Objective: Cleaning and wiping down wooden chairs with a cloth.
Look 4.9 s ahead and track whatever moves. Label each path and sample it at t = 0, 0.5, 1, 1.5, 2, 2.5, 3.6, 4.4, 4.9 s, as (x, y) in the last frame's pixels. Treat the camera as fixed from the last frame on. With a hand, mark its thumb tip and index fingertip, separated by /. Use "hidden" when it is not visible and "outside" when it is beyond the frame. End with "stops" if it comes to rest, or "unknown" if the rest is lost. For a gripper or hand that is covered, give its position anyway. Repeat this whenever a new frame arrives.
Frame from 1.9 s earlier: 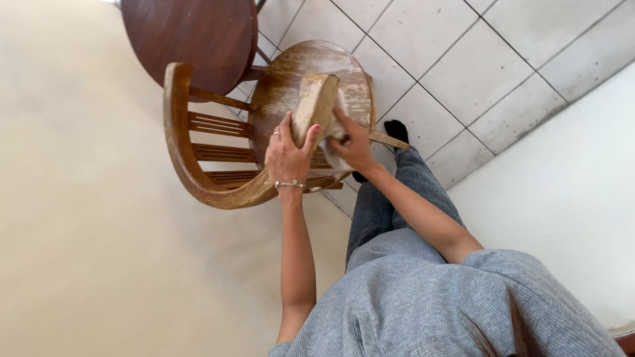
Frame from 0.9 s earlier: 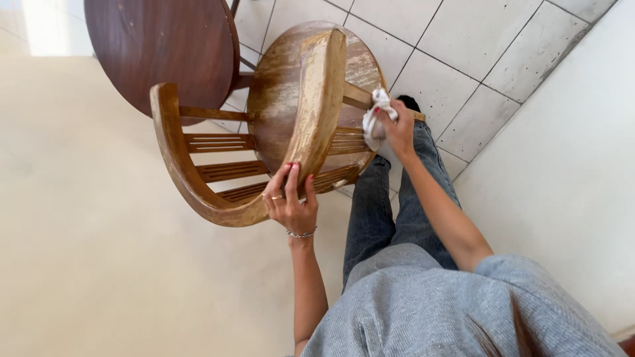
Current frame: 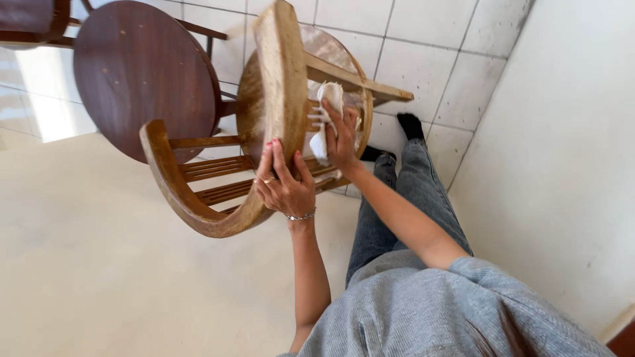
white cleaning cloth: (326, 117) (376, 100) (428, 100) (422, 73) (418, 70) (413, 78) (398, 90) (402, 92) (391, 104)
left hand: (293, 152)/(273, 142) (353, 162)/(347, 160) (434, 128)/(428, 112) (416, 113)/(414, 99) (417, 104)/(408, 89) (423, 94)/(418, 78) (424, 93)/(417, 78) (425, 92)/(415, 76) (422, 100)/(411, 84)
right hand: (329, 122)/(326, 99) (376, 110)/(372, 88) (426, 105)/(422, 90) (415, 85)/(409, 72) (416, 81)/(404, 73) (402, 84)/(404, 72) (392, 87)/(413, 75) (403, 82)/(420, 69) (394, 93)/(408, 83)

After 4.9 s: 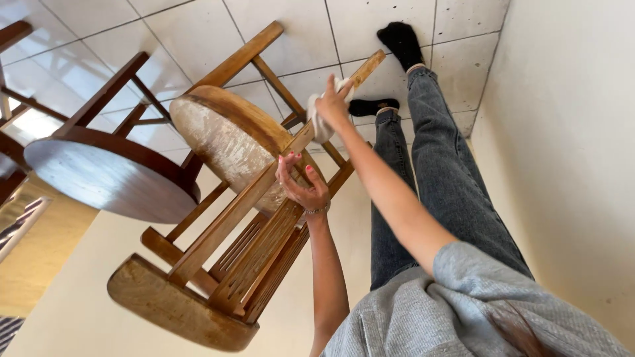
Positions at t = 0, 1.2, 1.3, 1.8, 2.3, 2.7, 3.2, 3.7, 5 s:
white cleaning cloth: (323, 111) (361, 95) (372, 90) (363, 93) (392, 57) (304, 83) (314, 168) (331, 229) (338, 196)
left hand: (305, 164)/(279, 155) (322, 160)/(297, 148) (322, 161)/(297, 149) (323, 164)/(298, 153) (323, 163)/(298, 152) (308, 171)/(268, 165) (294, 204)/(279, 185) (318, 252)/(312, 238) (356, 244)/(351, 230)
right hand: (320, 98)/(336, 69) (364, 79)/(386, 57) (372, 71)/(398, 49) (369, 67)/(392, 48) (394, 49)/(409, 37) (331, 83)/(327, 64) (325, 177)/(315, 165) (329, 227)/(326, 211) (342, 204)/(347, 182)

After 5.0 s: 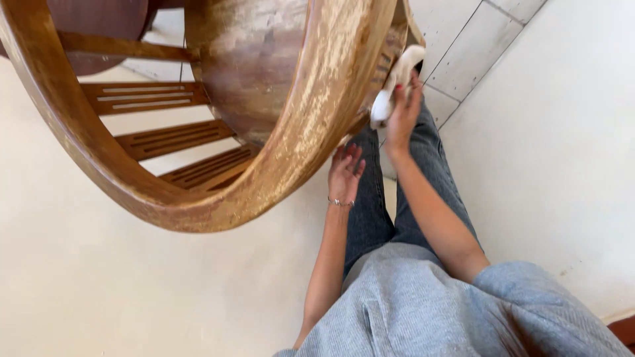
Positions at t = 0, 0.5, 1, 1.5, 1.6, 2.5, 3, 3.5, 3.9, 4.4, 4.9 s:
white cleaning cloth: (397, 83) (408, 107) hidden hidden hidden (334, 140) (316, 119) (301, 92) (263, 100) (238, 128) (255, 125)
left hand: (349, 157)/(344, 144) (368, 149)/(371, 140) (374, 152)/(371, 142) (369, 142)/(375, 130) (365, 145)/(369, 131) (332, 135)/(325, 129) (307, 132)/(303, 123) (288, 112)/(285, 105) (265, 110)/(264, 99) (246, 111)/(220, 132) (255, 111)/(237, 124)
right hand: (405, 91)/(412, 76) (385, 127)/(397, 110) (376, 145)/(384, 129) (388, 139)/(392, 127) (391, 140)/(393, 128) (345, 115)/(345, 114) (329, 119)/(327, 116) (300, 116)/(297, 113) (275, 102)/(268, 94) (299, 81)/(296, 75) (305, 83)/(304, 82)

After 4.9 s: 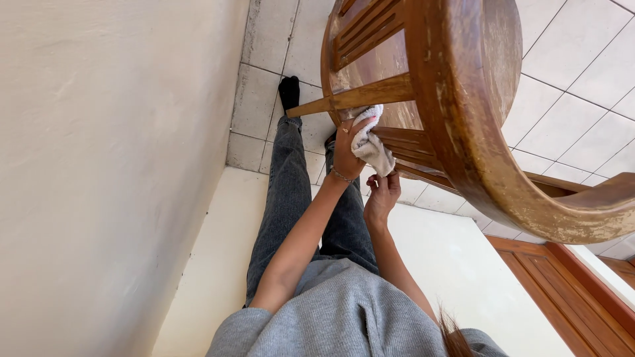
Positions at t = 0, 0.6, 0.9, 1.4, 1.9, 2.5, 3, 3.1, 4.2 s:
white cleaning cloth: (370, 141) (360, 136) (395, 150) (387, 147) (389, 186) (396, 201) (369, 182) (380, 187) (382, 212)
left hand: (385, 147)/(373, 119) (378, 138)/(367, 114) (410, 152)/(383, 115) (407, 164)/(377, 123) (396, 196)/(394, 181) (406, 208)/(408, 206) (389, 196)/(366, 175) (401, 198)/(377, 177) (383, 216)/(382, 194)
right hand: (381, 170)/(380, 166) (378, 169)/(375, 166) (367, 175)/(376, 166) (369, 175)/(373, 169) (372, 185)/(373, 177) (383, 194)/(387, 187) (387, 195)/(385, 191) (386, 196)/(391, 189) (396, 218)/(398, 205)

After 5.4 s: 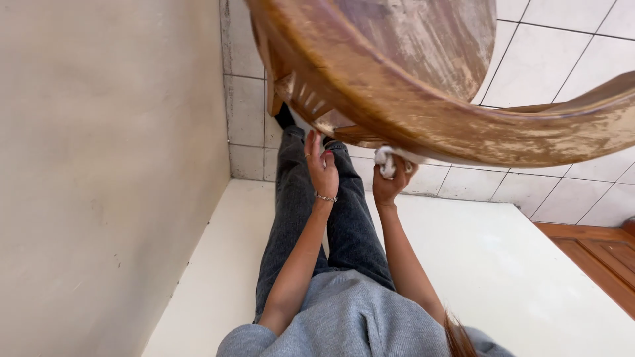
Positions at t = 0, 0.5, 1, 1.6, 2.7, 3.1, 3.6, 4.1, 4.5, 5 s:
white cleaning cloth: (391, 161) (371, 137) (336, 91) outside (257, 32) (274, 64) (242, 12) outside (237, 11) outside
left hand: (328, 150)/(317, 127) (344, 146)/(334, 122) (321, 106)/(310, 73) (347, 16)/outside (279, 37)/(236, 22) (285, 65)/(269, 55) (254, 22)/(220, 12) (260, 1)/outside (266, 31)/outside outside
right hand: (382, 160)/(403, 152) (354, 145)/(372, 134) (328, 107)/(372, 71) (349, 112)/(359, 86) (281, 40)/outside (277, 81)/outside (248, 79)/outside (248, 73)/outside (249, 76)/outside (234, 89)/outside

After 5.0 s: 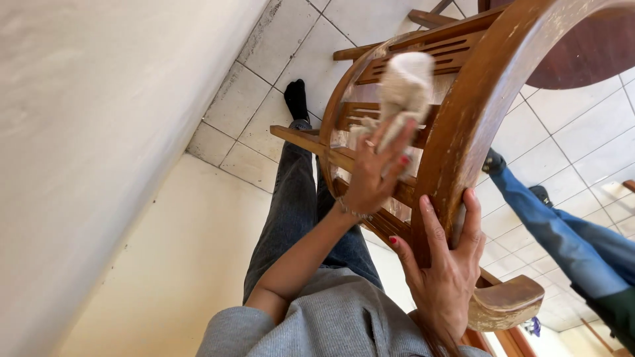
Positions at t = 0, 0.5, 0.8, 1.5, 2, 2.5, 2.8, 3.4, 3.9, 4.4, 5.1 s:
white cleaning cloth: (404, 97) (401, 100) (393, 101) (414, 103) (422, 103) (414, 91) (369, 108) (415, 74) (387, 69) (375, 43) (365, 68)
left hand: (399, 151)/(409, 122) (395, 133)/(400, 108) (393, 137)/(395, 113) (410, 137)/(416, 115) (415, 134)/(421, 111) (404, 123)/(411, 103) (374, 114)/(376, 99) (420, 77)/(430, 66) (385, 87)/(394, 73) (381, 58)/(385, 40) (375, 68)/(371, 73)
right hand: (391, 242)/(424, 200) (399, 228)/(421, 197) (407, 231)/(432, 200) (402, 234)/(435, 201) (399, 232)/(434, 199) (397, 238)/(432, 203) stops

